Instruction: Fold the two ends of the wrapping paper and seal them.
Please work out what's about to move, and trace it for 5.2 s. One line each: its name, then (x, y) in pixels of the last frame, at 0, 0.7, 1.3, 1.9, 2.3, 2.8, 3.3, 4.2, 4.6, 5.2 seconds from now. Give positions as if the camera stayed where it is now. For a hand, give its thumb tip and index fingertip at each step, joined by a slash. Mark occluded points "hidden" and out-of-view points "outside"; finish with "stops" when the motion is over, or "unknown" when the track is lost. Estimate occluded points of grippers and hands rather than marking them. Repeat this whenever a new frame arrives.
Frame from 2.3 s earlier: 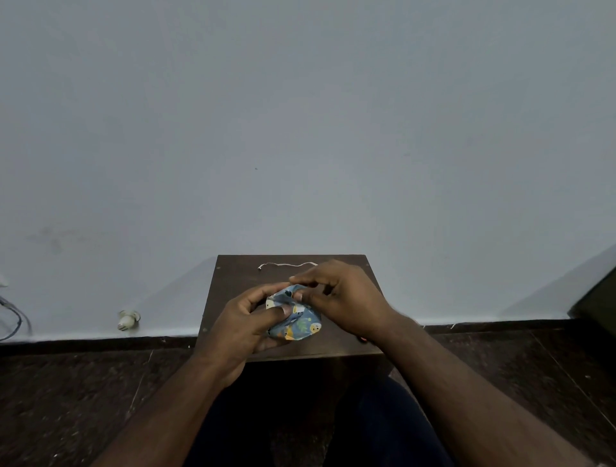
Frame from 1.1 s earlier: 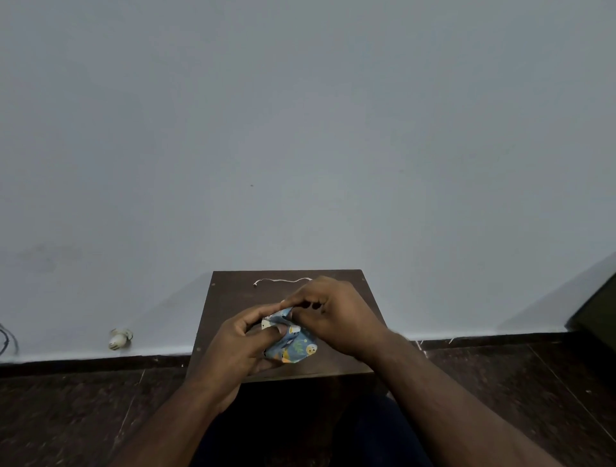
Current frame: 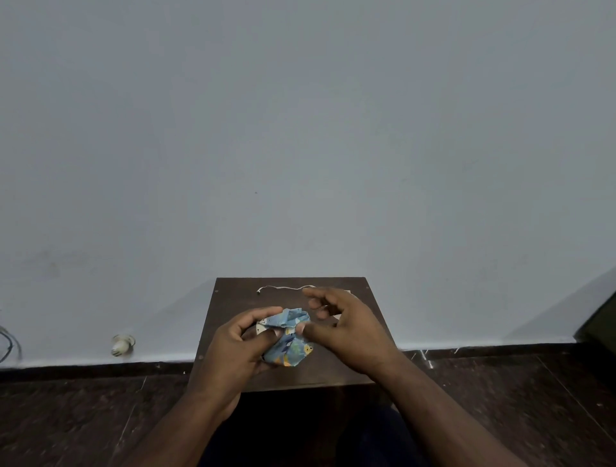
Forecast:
box wrapped in blue patterned paper: (286, 335) (282, 329) (283, 333) (285, 340) (283, 334) (280, 331) (275, 321) (281, 314) stops
left hand: (281, 330)/(284, 312) (284, 338)/(281, 309) (283, 338)/(282, 312) (287, 340)/(286, 315) (283, 335)/(282, 312) (278, 333)/(278, 310) (268, 321)/(268, 303) (258, 319)/(255, 304) (273, 326)/(261, 302) (275, 329)/(265, 299)
right hand: (300, 326)/(303, 292) (290, 334)/(293, 291) (293, 311)/(279, 295) (291, 319)/(280, 313) (302, 315)/(288, 290) (295, 334)/(288, 299) (299, 323)/(293, 293) (295, 324)/(304, 299) (301, 330)/(302, 300) (303, 319)/(307, 299)

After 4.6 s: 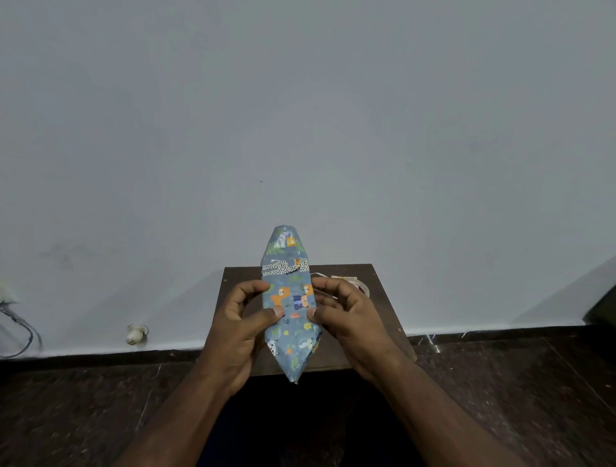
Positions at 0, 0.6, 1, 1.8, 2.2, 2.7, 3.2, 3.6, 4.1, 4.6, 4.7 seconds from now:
box wrapped in blue patterned paper: (289, 299) (291, 300) (295, 302) (288, 297) (295, 307) (288, 311) (293, 316) (290, 316) stops
left hand: (282, 311)/(270, 288) (284, 313)/(274, 285) (289, 318)/(278, 290) (276, 300)/(275, 287) (287, 298)/(283, 278) (288, 306)/(280, 287) (293, 310)/(286, 290) (294, 313)/(283, 292) stops
right hand: (310, 314)/(310, 285) (311, 303)/(315, 285) (309, 308)/(319, 288) (321, 326)/(311, 282) (305, 305)/(305, 282) (305, 302)/(296, 279) (300, 295)/(296, 291) (298, 308)/(289, 284) (299, 302)/(288, 279) (298, 304)/(284, 282) (300, 290)/(289, 275)

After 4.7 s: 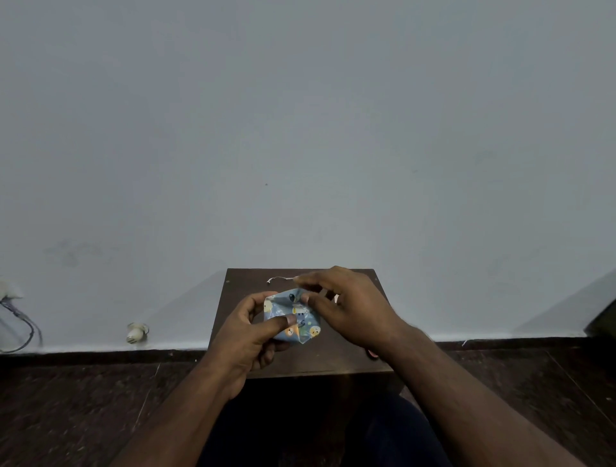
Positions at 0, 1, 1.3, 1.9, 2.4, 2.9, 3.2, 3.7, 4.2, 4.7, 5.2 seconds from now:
box wrapped in blue patterned paper: (292, 316) (285, 307) (284, 308) (281, 306) (282, 306) (292, 312) (294, 316) stops
left hand: (296, 315)/(283, 295) (287, 306)/(273, 293) (286, 306)/(275, 293) (286, 307)/(273, 294) (284, 305)/(273, 294) (294, 310)/(284, 298) (297, 313)/(284, 300) (297, 312)/(285, 301) (294, 311)/(282, 298) (294, 313)/(283, 297) (286, 318)/(283, 299)
right hand: (305, 294)/(294, 279) (291, 337)/(282, 323) (292, 337)/(289, 328) (289, 332)/(288, 323) (302, 326)/(284, 312) (299, 290)/(289, 278) (304, 292)/(295, 290) (296, 304)/(290, 285) (300, 299)/(292, 285) (310, 302)/(300, 296) (307, 309)/(300, 306)

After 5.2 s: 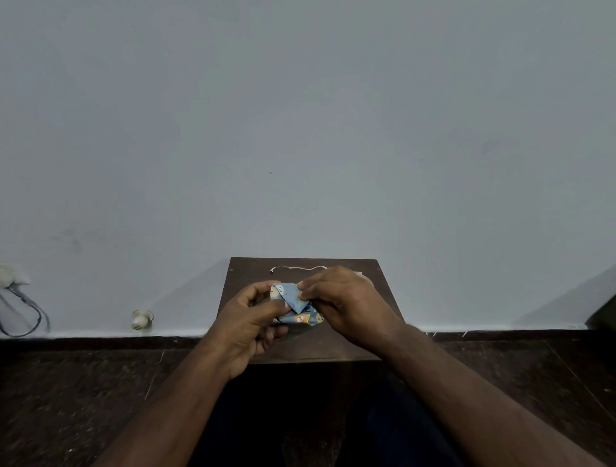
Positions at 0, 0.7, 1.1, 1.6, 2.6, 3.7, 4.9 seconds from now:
box wrapped in blue patterned paper: (295, 303) (296, 296) (306, 280) (303, 277) (297, 278) (308, 320) (302, 310)
left hand: (290, 305)/(287, 286) (283, 304)/(284, 275) (299, 313)/(292, 284) (291, 311)/(291, 279) (272, 290)/(287, 291) (316, 332)/(308, 268) (308, 316)/(289, 281)
right hand: (312, 295)/(304, 293) (327, 272)/(324, 276) (316, 288)/(322, 260) (311, 289)/(324, 252) (302, 297)/(318, 255) (324, 288)/(312, 305) (346, 260)/(330, 224)

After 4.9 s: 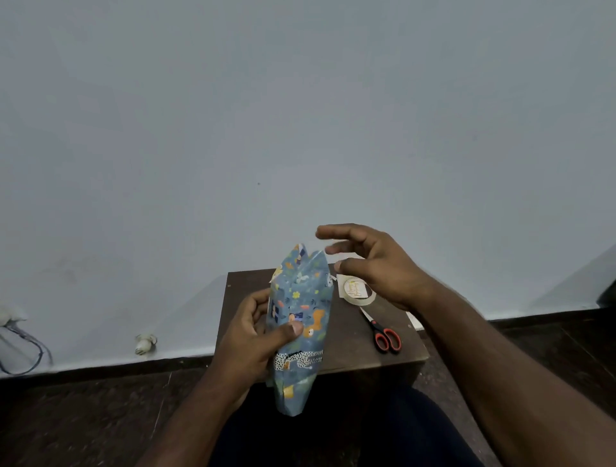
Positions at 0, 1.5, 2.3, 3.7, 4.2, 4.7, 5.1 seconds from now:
box wrapped in blue patterned paper: (299, 325) (299, 330) (301, 322) (299, 317) (294, 320) (286, 316) (285, 317)
left hand: (305, 333)/(284, 296) (303, 332)/(283, 298) (307, 332)/(286, 293) (296, 312)/(296, 290) (295, 315)/(292, 293) (282, 314)/(284, 291) (282, 305)/(280, 292)
right hand: (341, 269)/(320, 233) (328, 265)/(325, 263) (319, 275)/(303, 254) (314, 302)/(306, 294) (316, 305)/(292, 293) (322, 321)/(289, 306) (314, 324)/(289, 313)

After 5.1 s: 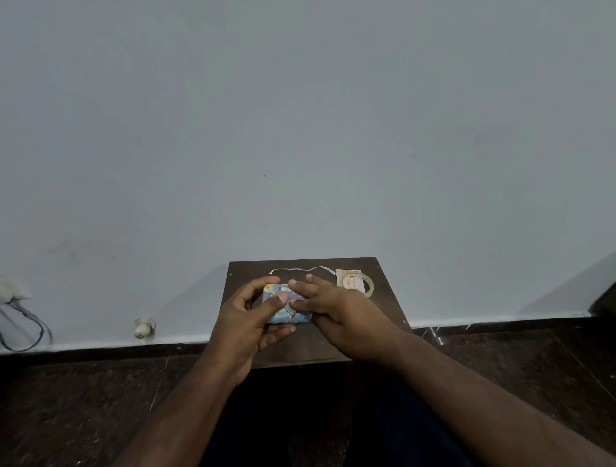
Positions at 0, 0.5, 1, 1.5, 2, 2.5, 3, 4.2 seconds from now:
box wrapped in blue patterned paper: (287, 303) (288, 299) (287, 296) (285, 290) (300, 291) (302, 292) stops
roll of clear tape: (357, 285) (357, 285) (357, 285) (357, 285) (357, 285) (356, 284) (355, 261) (309, 292)
left hand: (284, 291)/(283, 280) (288, 303)/(279, 277) (289, 309)/(280, 278) (285, 331)/(282, 291) (298, 332)/(296, 296) (305, 327)/(296, 292) (283, 331)/(297, 292) (315, 308)/(305, 276)
right hand: (314, 311)/(291, 300) (292, 309)/(300, 271) (293, 304)/(300, 269) (301, 329)/(300, 306) (320, 328)/(313, 310) (363, 296)/(354, 292) (366, 272)/(358, 268) (323, 280)/(320, 286)

